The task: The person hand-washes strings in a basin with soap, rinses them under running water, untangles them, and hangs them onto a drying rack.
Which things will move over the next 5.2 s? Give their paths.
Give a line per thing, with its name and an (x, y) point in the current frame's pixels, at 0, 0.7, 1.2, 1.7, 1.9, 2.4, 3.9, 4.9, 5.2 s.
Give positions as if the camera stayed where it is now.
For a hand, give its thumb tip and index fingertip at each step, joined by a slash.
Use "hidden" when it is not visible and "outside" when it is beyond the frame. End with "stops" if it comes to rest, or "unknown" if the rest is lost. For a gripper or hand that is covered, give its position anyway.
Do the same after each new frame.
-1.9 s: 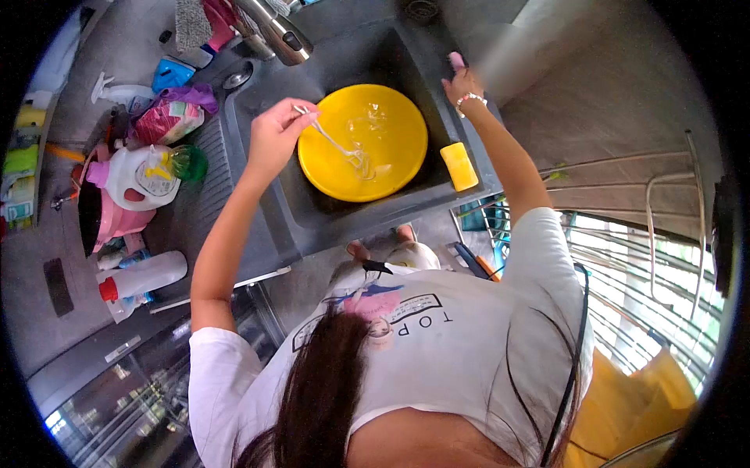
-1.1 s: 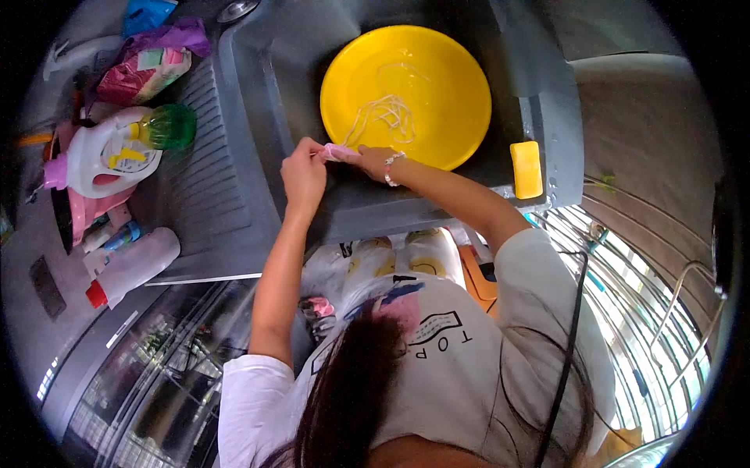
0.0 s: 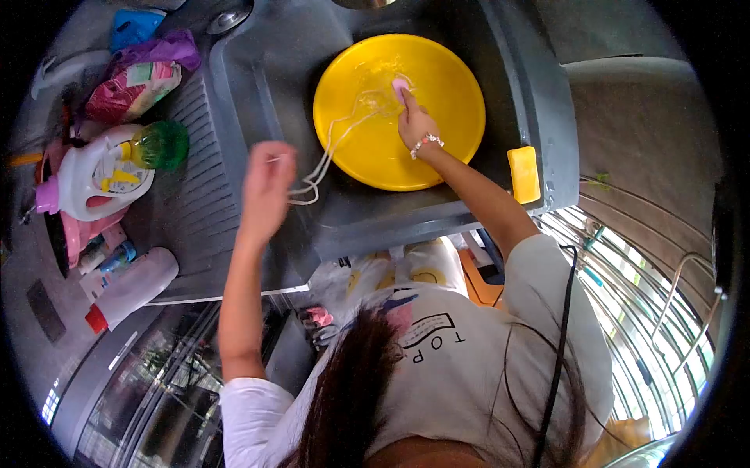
white strings: (337, 143) (335, 134) (309, 156) (314, 168) (324, 160) (369, 156) (435, 143) (383, 128) (348, 115)
pink scrub brush: (402, 90) (379, 106) (434, 78) (333, 154) (340, 147) (454, 110) stops
yellow soap bar: (523, 174) (523, 174) (523, 174) (523, 174) (523, 174) hidden (389, 207) (440, 195) (464, 183)
left hand: (291, 162)/(287, 150) (247, 206)/(243, 204) (178, 265)/(181, 275) (207, 247)/(208, 258) (207, 240)/(209, 250) (316, 165)/(327, 174) (369, 190)/(365, 180) (307, 69)/(302, 67) (201, 59)/(192, 66)
right hand: (404, 117)/(404, 89) (379, 109)/(384, 108) (426, 96)/(432, 83) (348, 165)/(325, 151) (362, 163)/(339, 152) (509, 152)/(539, 127) (361, 220)/(348, 207) (422, 191)/(398, 192) (438, 192)/(420, 192)

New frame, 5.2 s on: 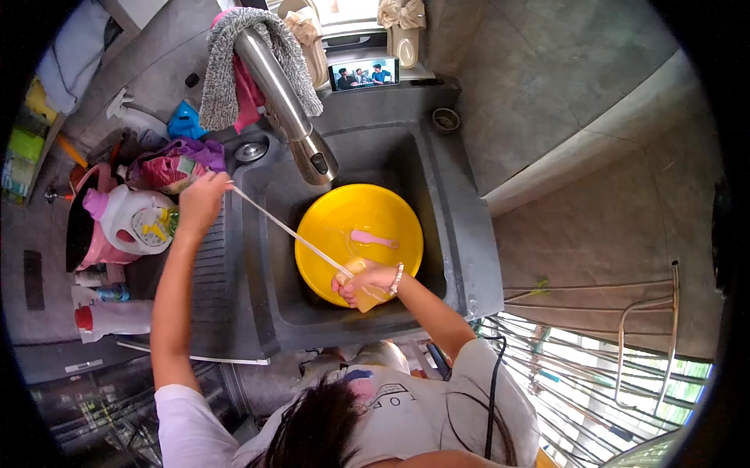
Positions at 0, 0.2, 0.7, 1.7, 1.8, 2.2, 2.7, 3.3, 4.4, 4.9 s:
white strings: (299, 238) (281, 238) (240, 230) (312, 279) (331, 281) (390, 286) (280, 235) (218, 192) (170, 166) (162, 248)
yellow soap bar: (366, 284) (360, 270) (367, 263) (379, 240) (384, 227) (320, 253) (302, 253) (336, 261) (371, 252) (369, 248)
left hand: (231, 184)/(225, 185) (185, 184)/(183, 184) (87, 184)/(88, 170) (247, 222)/(251, 230) (291, 238)/(284, 237) (330, 239)/(312, 238) (265, 209)/(259, 235) (75, 103)/(72, 122) unknown
right hand: (347, 288)/(338, 289) (349, 285)/(342, 283) (357, 279)/(350, 275) (364, 259)/(366, 240) (359, 246)/(367, 220) (285, 261)/(327, 222) (293, 261)/(300, 250) (332, 271)/(330, 261) (366, 265)/(372, 255) (359, 251)/(360, 232)

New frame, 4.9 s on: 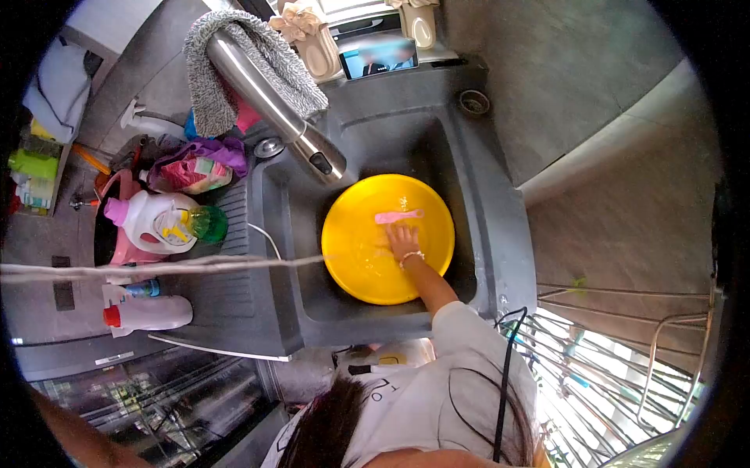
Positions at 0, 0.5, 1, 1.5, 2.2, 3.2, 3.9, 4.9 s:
white strings: (164, 268) (238, 287) (338, 254) (358, 256) (335, 235) (346, 291) (366, 258) (379, 256)
yellow soap bar: (402, 242) (401, 238) (400, 235) (393, 228) (400, 225) (435, 254) hidden hidden
right hand: (391, 245)/(392, 225) (371, 246)/(372, 240) (407, 245)/(406, 232) (395, 241)/(406, 223) (394, 234)/(399, 213) (432, 266)/(443, 247) (466, 283)/(478, 265) (454, 288)/(470, 264)

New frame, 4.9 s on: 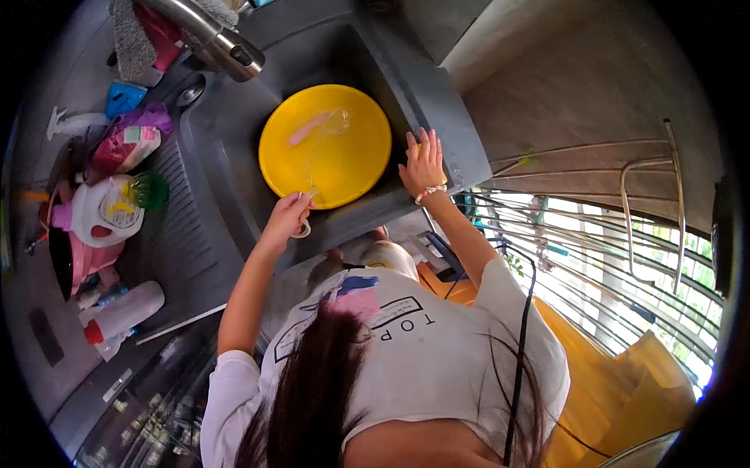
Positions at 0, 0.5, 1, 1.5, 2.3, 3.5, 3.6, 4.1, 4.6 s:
white strings: (320, 143) (298, 169) (305, 147) (319, 127) (321, 120) (326, 141) (323, 143) (320, 143) (314, 150)
left hand: (307, 193)/(312, 206) (270, 186)/(270, 193) (309, 151)/(306, 139) (304, 138)/(309, 139) (315, 142)/(304, 128) (319, 147)/(317, 135) (309, 141)/(299, 132) (313, 150)/(307, 134) (302, 161)/(304, 144)
right hand: (405, 163)/(413, 134) (287, 201)/(285, 194) (303, 151)/(306, 149) (305, 144)/(306, 144) (331, 116)/(335, 108) (338, 136)/(341, 129) (332, 134)/(337, 123) (335, 131)/(337, 123) (334, 128)/(340, 122)

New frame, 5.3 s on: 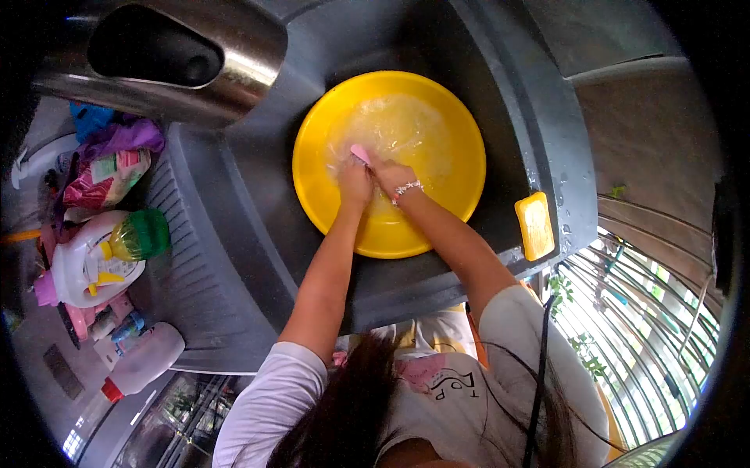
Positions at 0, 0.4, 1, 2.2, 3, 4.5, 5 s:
white strings: (373, 146) (363, 159) (378, 139) hidden hidden hidden hidden
pink scrub brush: (362, 156) (380, 148) (358, 167) (383, 189) (372, 156) (308, 107) (311, 116)
left hand: (368, 164)/(364, 149) (359, 169)/(357, 166) (363, 174)/(358, 171) outside outside (315, 85)/(310, 79) (319, 85)/(326, 81)
right hand: (375, 171)/(367, 148) (382, 160)/(390, 145) (379, 173)/(361, 152) (378, 145)/(347, 127) (357, 81)/(325, 107) (313, 74)/(296, 83) (327, 63)/(302, 94)

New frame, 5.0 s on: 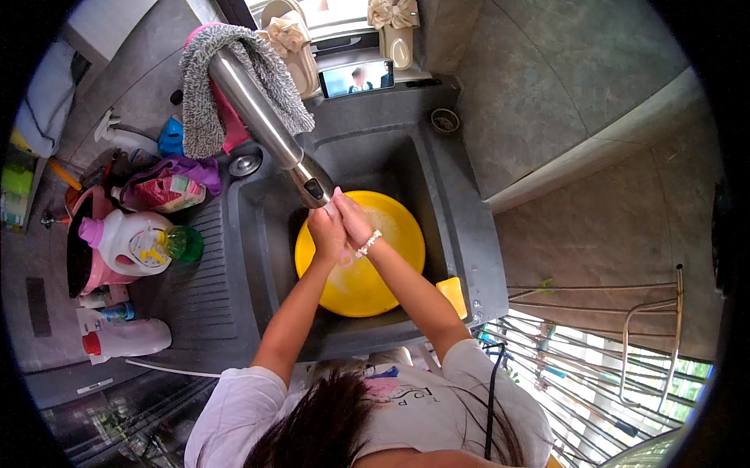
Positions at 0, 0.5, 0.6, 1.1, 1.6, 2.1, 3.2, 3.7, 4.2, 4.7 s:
pink scrub brush: (333, 212) (333, 209) (333, 209) (333, 206) (333, 208) (334, 210) (395, 190) (441, 193) (467, 200) (471, 220)
left hand: (333, 198)/(335, 196) (338, 196)/(336, 185) (336, 194)/(336, 184) (321, 203)/(328, 191) (327, 205)/(334, 201) (321, 210)/(326, 213) (315, 192)/(307, 171) (351, 293)/(347, 283) (340, 306)/(334, 303) (335, 323)/(331, 317)
right hand: (339, 189)/(324, 200) (326, 203)/(325, 198) (324, 208)/(325, 204) (326, 203)/(332, 196) (315, 205)/(328, 188) (327, 215)/(327, 211) (400, 209)/(414, 186) (442, 208)/(452, 186) (450, 222)/(460, 203) (364, 274)/(373, 232)

